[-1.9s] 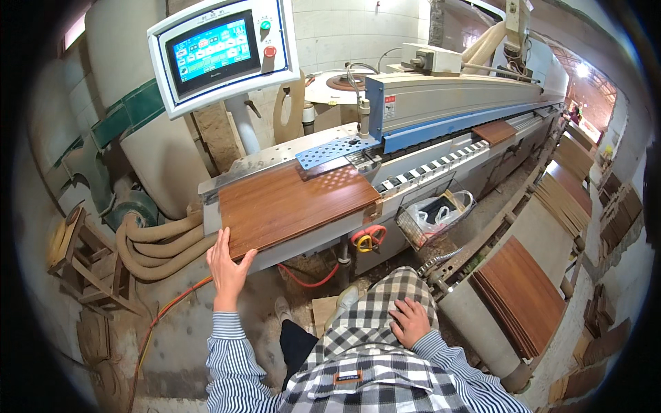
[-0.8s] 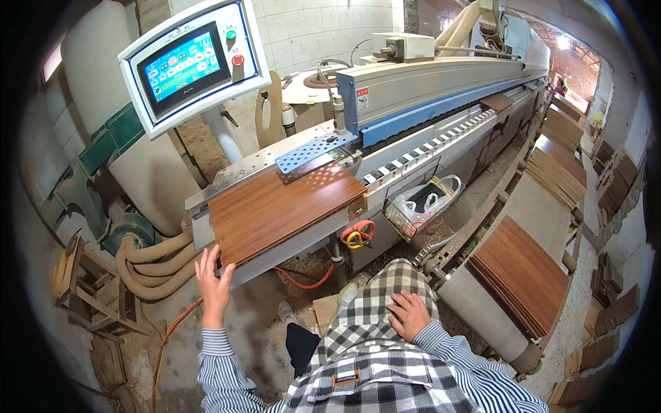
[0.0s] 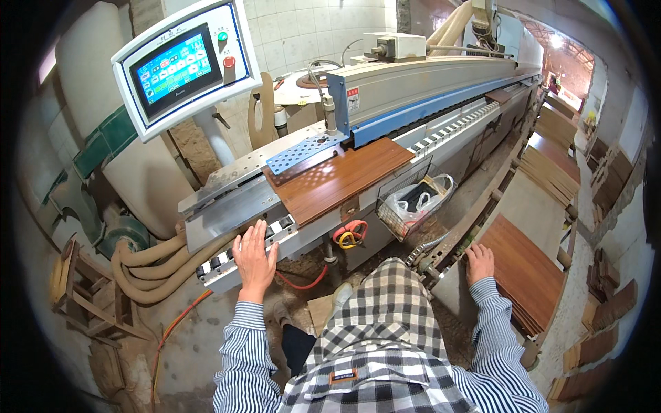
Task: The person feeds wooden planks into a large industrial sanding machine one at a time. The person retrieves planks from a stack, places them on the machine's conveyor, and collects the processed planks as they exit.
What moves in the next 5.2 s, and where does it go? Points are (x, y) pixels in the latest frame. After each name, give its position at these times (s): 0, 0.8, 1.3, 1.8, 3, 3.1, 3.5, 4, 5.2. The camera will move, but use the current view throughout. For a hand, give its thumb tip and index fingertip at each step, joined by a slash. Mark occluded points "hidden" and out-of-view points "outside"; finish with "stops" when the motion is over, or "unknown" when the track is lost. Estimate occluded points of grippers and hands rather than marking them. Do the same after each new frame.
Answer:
brown wooden plank: (523, 268) (506, 277) (481, 266) (340, 229) (258, 216) (259, 217) (264, 215) (275, 210) (488, 102)
left hand: (275, 245)/(263, 222) (276, 246)/(264, 224) (275, 249)/(263, 226) (297, 294)/(279, 263) (232, 267)/(208, 249) (226, 270)/(206, 250) (222, 272)/(205, 255) (230, 267)/(210, 248) (273, 244)/(262, 224)
right hand: (471, 264)/(468, 248) (495, 297)/(488, 302) (497, 300)/(495, 298) (376, 247)/(370, 242) (393, 316)/(390, 308) (393, 316)/(389, 309) (392, 317)/(389, 309) (392, 317)/(389, 309) (471, 261)/(467, 247)

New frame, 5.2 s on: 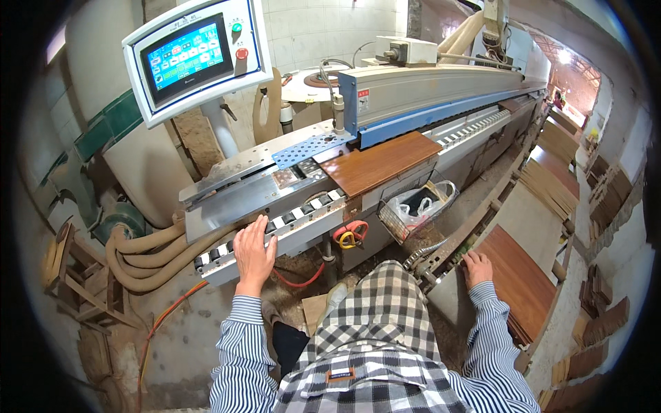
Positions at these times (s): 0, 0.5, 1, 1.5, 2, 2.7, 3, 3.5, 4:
brown wooden plank: (516, 279) (509, 280) (495, 290) (403, 249) (256, 221) (275, 207) (278, 204) (280, 203) (310, 190)
left hand: (274, 239)/(264, 217) (273, 239)/(264, 219) (274, 240)/(264, 219) (318, 302)/(301, 265) (246, 276)/(224, 255) (235, 256)/(216, 235) (233, 256)/(214, 235) (219, 263)/(204, 244) (261, 242)/(243, 223)
right hand: (468, 268)/(464, 254) (483, 299)/(474, 306) (498, 312)/(491, 313) (432, 282)/(428, 277) (319, 246)/(310, 241) (389, 308)/(387, 301) (390, 309)/(388, 303) (389, 310)/(387, 304) (412, 294)/(410, 289)

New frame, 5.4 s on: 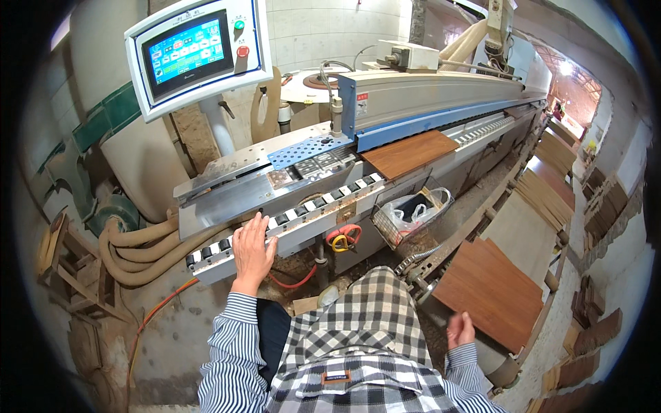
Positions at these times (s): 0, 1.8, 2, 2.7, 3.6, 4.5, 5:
brown wooden plank: (487, 294) (250, 206) (252, 206) (258, 205) (427, 140) stops
brown wooden plank: (516, 274) (516, 274) (516, 274) (516, 274) (493, 290) (433, 263) (260, 232)
left hand: (274, 239)/(265, 217) (225, 257)/(197, 237) (225, 257)/(196, 237) (208, 264)/(191, 245) (261, 238)/(256, 227) (295, 288)/(280, 259) (247, 291)/(224, 271)
right hand: (468, 313)/(458, 317) (379, 325)/(378, 314) (379, 324)/(377, 314) (379, 325)/(376, 314) (482, 294)/(470, 299) (471, 304)/(467, 297) (325, 248)/(316, 249)

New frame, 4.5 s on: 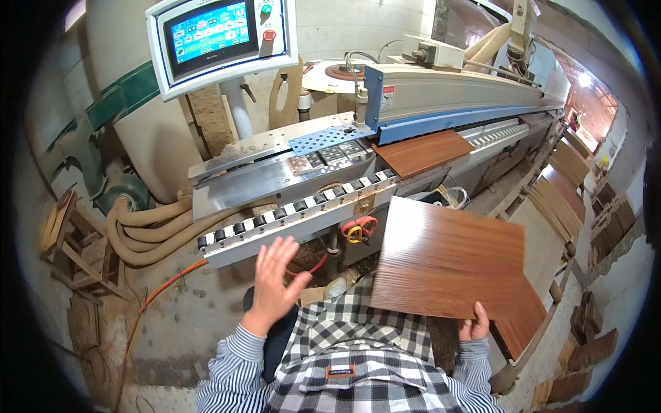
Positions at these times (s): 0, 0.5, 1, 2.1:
brown wooden plank: (450, 261) (297, 215) (282, 191) (285, 194)
left hand: (309, 276)/(296, 245) (259, 276)/(237, 255) (242, 238)/(214, 215) (224, 245)/(205, 222)
right hand: (479, 306)/(476, 299) (342, 238)/(333, 238) (387, 316)/(387, 302) (384, 319)/(383, 308)

